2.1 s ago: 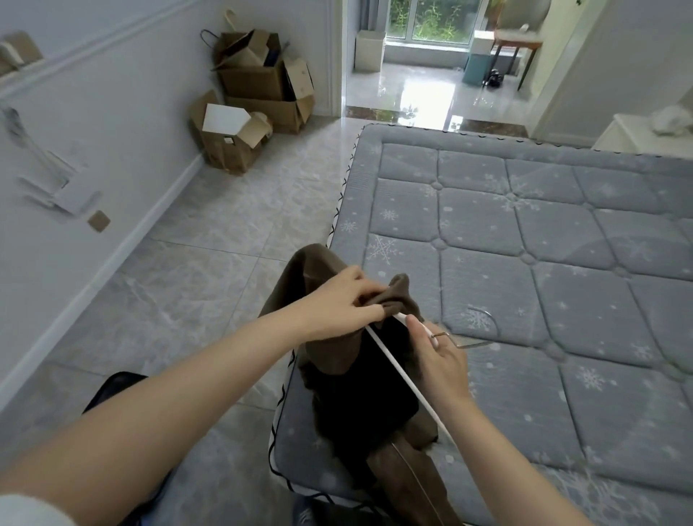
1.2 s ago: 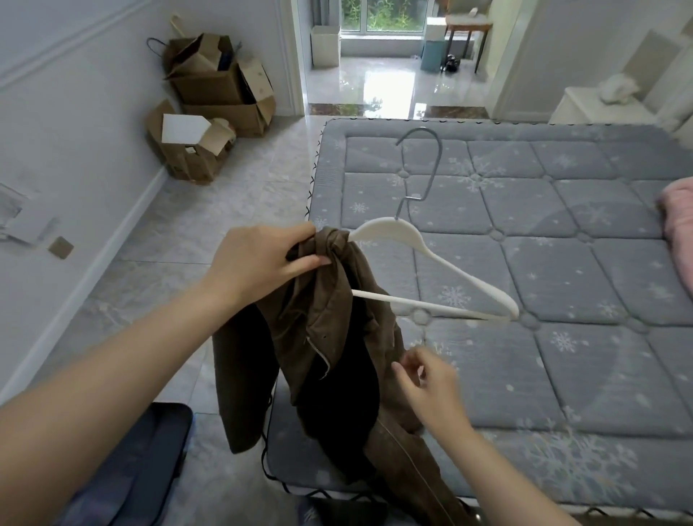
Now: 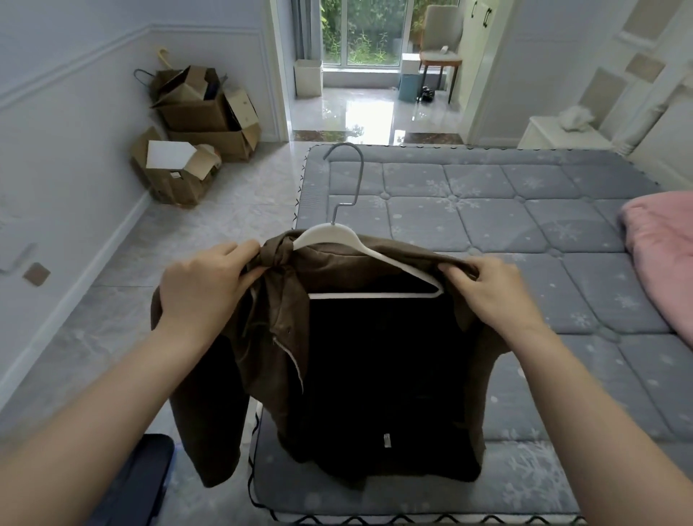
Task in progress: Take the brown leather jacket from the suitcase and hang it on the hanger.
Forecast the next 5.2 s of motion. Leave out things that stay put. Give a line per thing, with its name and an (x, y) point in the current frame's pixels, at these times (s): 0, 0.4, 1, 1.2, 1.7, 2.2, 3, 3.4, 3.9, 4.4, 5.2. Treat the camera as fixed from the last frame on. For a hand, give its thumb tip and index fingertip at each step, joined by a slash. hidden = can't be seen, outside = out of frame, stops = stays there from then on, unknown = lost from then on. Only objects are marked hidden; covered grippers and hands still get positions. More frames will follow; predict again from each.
brown leather jacket: (341, 363) (340, 375) (324, 351) (329, 326) (342, 322) (339, 319) (319, 311) (278, 311) (262, 345) (359, 460) hidden
white hanger with metal hook: (330, 235) (344, 259) (344, 205) (362, 164) (371, 173) (352, 166) (340, 164) (284, 154) (234, 192) (226, 334) hidden
left hand: (264, 262)/(240, 265) (297, 295)/(280, 290) (264, 243)/(254, 239) (237, 199)/(253, 181) (250, 198)/(281, 191) (262, 190)/(242, 190) (256, 211)/(259, 184) (188, 192)/(174, 202) (126, 250)/(109, 258) (129, 496)/(101, 516) unknown
right hand: (444, 262)/(446, 271) (353, 321)/(348, 331) (406, 238)/(439, 251) (433, 202)/(470, 226) (442, 207)/(462, 209) (431, 214)/(414, 179) (408, 212)/(402, 179) (363, 204)/(356, 168) (329, 227)/(313, 196) (349, 309)/(324, 286) unknown

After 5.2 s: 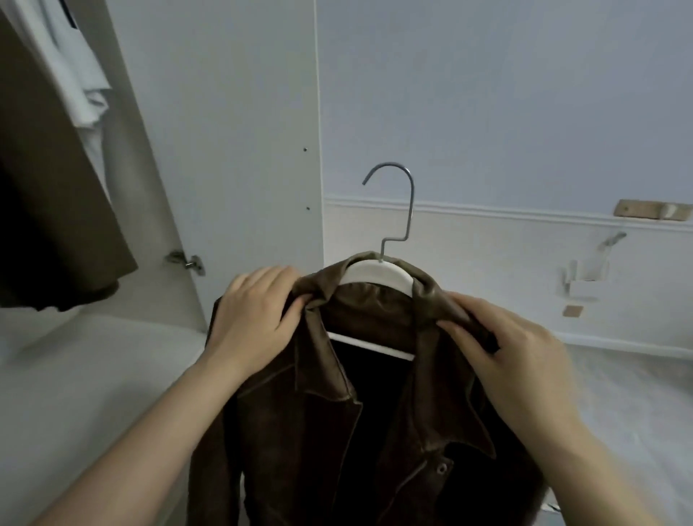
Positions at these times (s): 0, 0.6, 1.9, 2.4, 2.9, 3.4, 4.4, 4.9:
brown leather jacket: (363, 412) (220, 330) outside outside outside outside hidden hidden
white hanger with metal hook: (379, 273) (189, 205) outside outside outside outside outside outside
left hand: (302, 295)/(296, 294) (116, 235)/(114, 241) outside outside outside outside unknown
right hand: (445, 327)/(441, 298) (255, 241)/(259, 243) outside outside outside outside unknown

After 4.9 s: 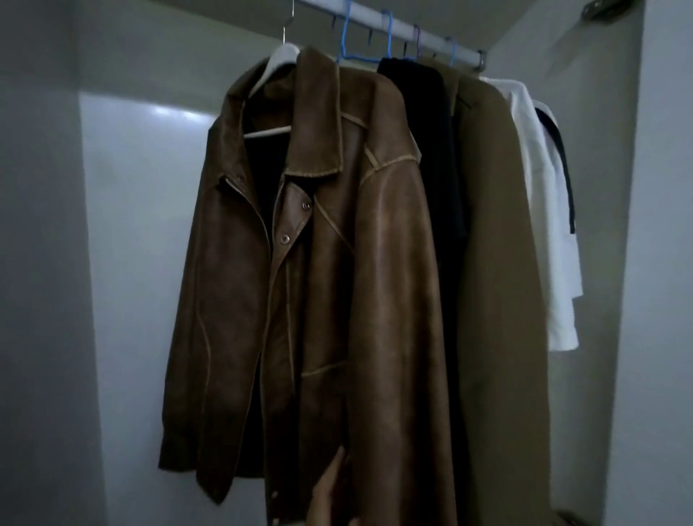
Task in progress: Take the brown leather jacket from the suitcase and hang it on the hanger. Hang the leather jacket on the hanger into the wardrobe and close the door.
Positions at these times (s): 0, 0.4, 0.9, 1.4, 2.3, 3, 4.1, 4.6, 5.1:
white wardrobe door with black handle: (658, 293) (658, 293) (658, 293) (658, 293) (658, 293) (658, 293) (658, 293) outside outside

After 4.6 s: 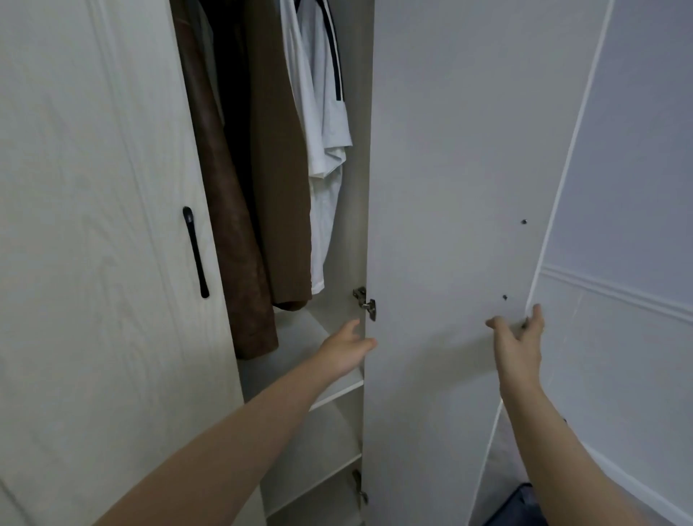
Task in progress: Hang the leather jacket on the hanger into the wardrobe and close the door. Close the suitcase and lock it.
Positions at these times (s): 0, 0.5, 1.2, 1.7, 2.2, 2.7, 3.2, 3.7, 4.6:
white wardrobe door with black handle: (460, 239) (441, 254) (323, 238) (317, 220) (311, 241) (311, 241) (311, 241) (311, 241) hidden
left hand: (372, 338)/(355, 320) (409, 328)/(401, 312) (253, 334)/(242, 309) (207, 338)/(214, 324) (221, 349)/(235, 345) (340, 382)/(350, 379) (505, 494)/(522, 501) outside (664, 510)/(672, 518)
right hand: (490, 320)/(538, 305) (468, 357)/(485, 334) (270, 349)/(285, 292) (222, 323)/(246, 272) (263, 318)/(268, 279) (400, 411)/(402, 400) outside outside outside

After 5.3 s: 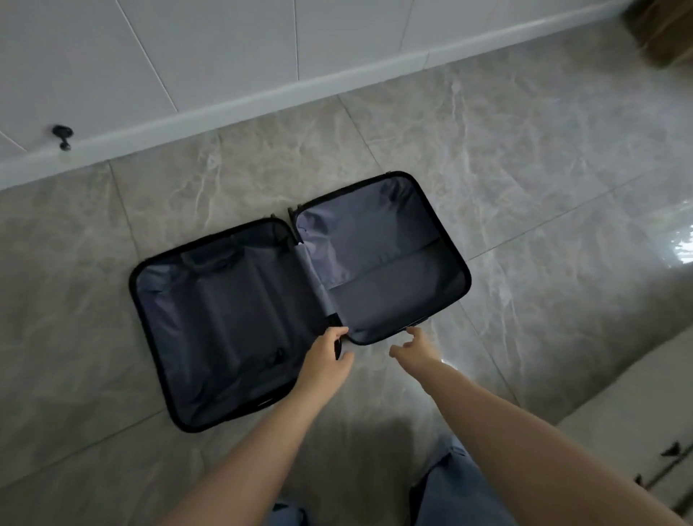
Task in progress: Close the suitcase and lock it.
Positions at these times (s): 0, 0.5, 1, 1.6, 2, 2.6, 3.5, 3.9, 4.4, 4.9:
blue hard-shell suitcase: (303, 291) (310, 294) (314, 297) (343, 246) (319, 285) (331, 286) (368, 281) (376, 292) (394, 285) (392, 285)
left hand: (350, 348)/(347, 327) (343, 316)/(320, 311) (338, 318)/(330, 317) (305, 272)/(327, 263) (211, 327)/(241, 313) (232, 337)/(234, 329) (273, 332)/(275, 318) (241, 316)/(243, 303) (309, 326)/(308, 300) (305, 304)/(309, 292)
right hand: (392, 348)/(407, 330) (396, 318)/(397, 320) (395, 331)/(394, 323) (435, 256)/(449, 242) (400, 284)/(407, 265) (401, 328)/(388, 334) (310, 332)/(333, 267) (368, 350)/(352, 294) (401, 359)/(388, 304) (399, 362)/(385, 309)

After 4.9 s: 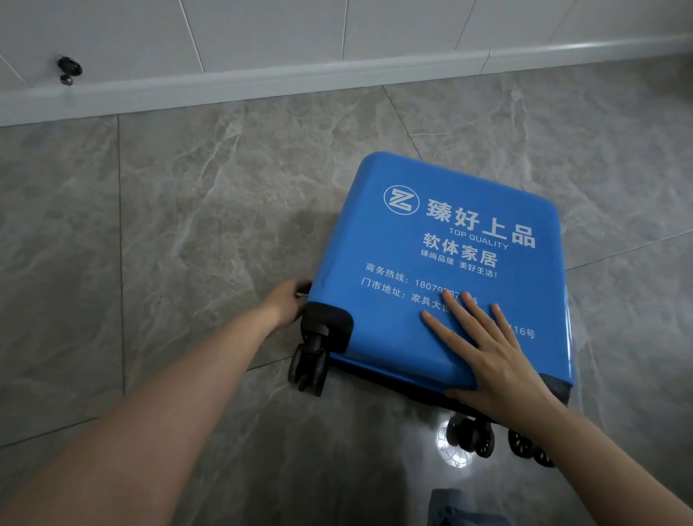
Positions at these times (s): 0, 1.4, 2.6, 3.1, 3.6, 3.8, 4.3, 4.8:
blue hard-shell suitcase: (444, 277) (421, 279) (391, 253) (395, 252) (411, 254) (410, 252) (398, 248) (373, 240)
left hand: (310, 295)/(317, 282) (280, 331)/(284, 327) (341, 363)/(344, 353) (366, 369)/(356, 362) (434, 348)/(411, 350) (535, 362)/(523, 347) (505, 364)/(476, 358) (434, 362)/(410, 349)
right hand: (444, 400)/(432, 309) (337, 388)/(327, 292) (289, 315)/(294, 237) (364, 411)/(349, 415) (352, 370)/(348, 370) (355, 370)/(348, 374) (362, 375)/(370, 383) (419, 361)/(423, 366)

